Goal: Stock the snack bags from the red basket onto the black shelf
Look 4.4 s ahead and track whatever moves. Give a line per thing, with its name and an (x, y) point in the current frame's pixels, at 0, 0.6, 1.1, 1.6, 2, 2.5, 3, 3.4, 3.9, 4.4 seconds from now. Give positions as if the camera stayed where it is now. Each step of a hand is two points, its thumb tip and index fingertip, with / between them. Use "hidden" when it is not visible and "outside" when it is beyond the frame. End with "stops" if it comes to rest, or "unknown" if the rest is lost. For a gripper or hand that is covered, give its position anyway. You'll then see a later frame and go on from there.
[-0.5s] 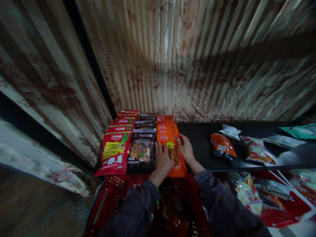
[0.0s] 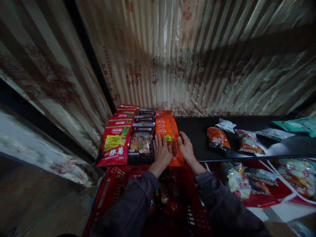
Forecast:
orange and black snack bag: hidden (144, 199) (145, 207) (146, 200) (148, 204) (150, 204) (151, 206) (154, 199) (158, 201) (160, 198)
left hand: (168, 147)/(164, 138) (161, 224)/(163, 211) (145, 213)/(146, 202) (162, 213)/(164, 198) (144, 200)/(146, 189) (143, 202)/(147, 189) (145, 198)/(148, 193) (145, 198)/(151, 191) (143, 184)/(146, 184) (148, 177)/(147, 178)
right hand: (179, 137)/(179, 132) (171, 218)/(163, 210) (177, 203)/(173, 188) (172, 211)/(167, 202) (172, 204)/(169, 194) (168, 195)/(163, 186) (163, 192)/(158, 186) (158, 201)/(154, 190) (161, 214)/(154, 190) (165, 206)/(157, 191)

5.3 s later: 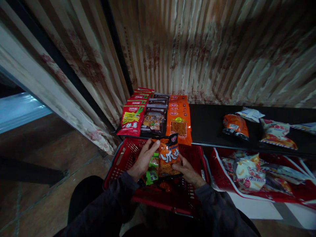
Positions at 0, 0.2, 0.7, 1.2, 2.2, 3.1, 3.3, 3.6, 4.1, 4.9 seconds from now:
orange and black snack bag: (169, 157) (170, 155) (171, 156) (168, 157) (169, 152) (170, 145) (168, 141) (165, 137) (163, 134) (161, 137)
left hand: (159, 141)/(159, 140) (169, 149)/(166, 141) (174, 150)/(169, 142) (171, 155)/(168, 143) (166, 162)/(165, 148) (164, 154)/(164, 148) (161, 150)/(162, 144) (159, 146)/(160, 139) (152, 139)/(153, 136) (152, 133)/(156, 133)
right hand: (171, 166)/(168, 152) (172, 165)/(169, 150) (181, 148)/(177, 142) (176, 138)/(174, 140) (180, 135)/(179, 135) (187, 129)/(185, 130) (187, 130)/(184, 132) (172, 138)/(172, 129) (162, 145)/(167, 130) (162, 148)/(171, 131)

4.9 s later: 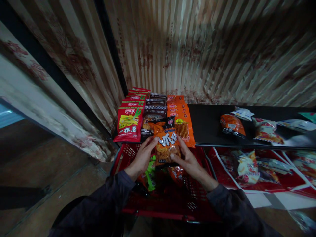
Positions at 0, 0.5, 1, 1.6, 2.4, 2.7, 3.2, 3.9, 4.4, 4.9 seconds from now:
orange and black snack bag: (166, 142) (166, 143) (171, 134) (172, 132) (173, 132) (172, 134) (175, 135) (173, 131) (169, 132) (166, 136)
left hand: (159, 139)/(161, 138) (157, 138)/(160, 136) (167, 151)/(166, 141) (165, 146)/(163, 141) (167, 152)/(164, 139) (166, 154)/(163, 141) (169, 156)/(166, 141) (166, 149)/(165, 143) (163, 146)/(163, 138) (162, 143)/(161, 135)
right hand: (171, 154)/(175, 134) (169, 155)/(175, 135) (177, 147)/(181, 132) (172, 152)/(183, 130) (170, 154)/(180, 131) (170, 153)/(177, 131) (175, 147)/(178, 133) (175, 153)/(180, 130) (173, 154)/(179, 130) (172, 156)/(176, 133)

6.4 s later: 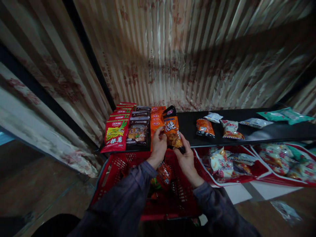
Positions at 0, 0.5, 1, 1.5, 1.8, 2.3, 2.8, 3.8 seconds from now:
orange and black snack bag: (172, 129) (171, 128) (174, 143) (175, 146) (177, 147) (179, 146) (180, 145) (169, 128)
left hand: (167, 134)/(166, 127) (176, 131)/(173, 129) (177, 145)/(176, 140) (178, 150)/(178, 144) (180, 150)/(179, 142) (179, 145)/(177, 141) (181, 141)/(179, 140) (172, 122)/(171, 124)
right hand: (175, 148)/(178, 133) (171, 154)/(169, 140) (185, 134)/(180, 134) (184, 133)/(182, 134) (185, 133)/(184, 134) (187, 131)/(186, 135) (190, 130)/(188, 135) (179, 137)/(177, 132)

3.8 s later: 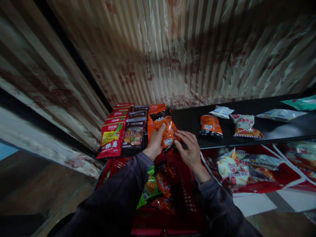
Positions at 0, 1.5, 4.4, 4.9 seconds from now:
orange and black snack bag: (164, 130) (181, 112) (172, 108) (172, 107)
left hand: (166, 123)/(167, 125) (183, 124)/(179, 113) unknown
right hand: (175, 141)/(173, 134) (186, 119)/(189, 120) (180, 115)/(178, 111) (182, 115)/(182, 111)

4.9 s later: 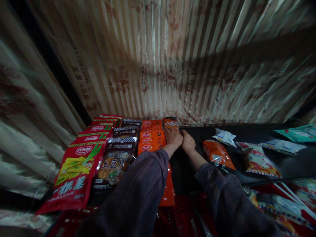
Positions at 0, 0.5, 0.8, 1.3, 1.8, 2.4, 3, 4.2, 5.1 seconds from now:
orange and black snack bag: (219, 156) (219, 156) (213, 150) (210, 164) (203, 170) (200, 178) outside outside (167, 227)
left hand: (176, 133)/(174, 129) (185, 140)/(184, 139) (187, 160)/(189, 158) (191, 182)/(191, 176) (200, 173)/(194, 169) (197, 178)/(186, 162) outside/(177, 201) (142, 202)/(145, 198) (171, 225)/(160, 204)
right hand: (182, 136)/(180, 131) (182, 145)/(178, 140) (200, 151)/(205, 143) (202, 174)/(206, 163) (196, 187)/(205, 171) (202, 202)/(219, 182) (202, 209)/(198, 197) outside/(165, 219) outside/(169, 205)

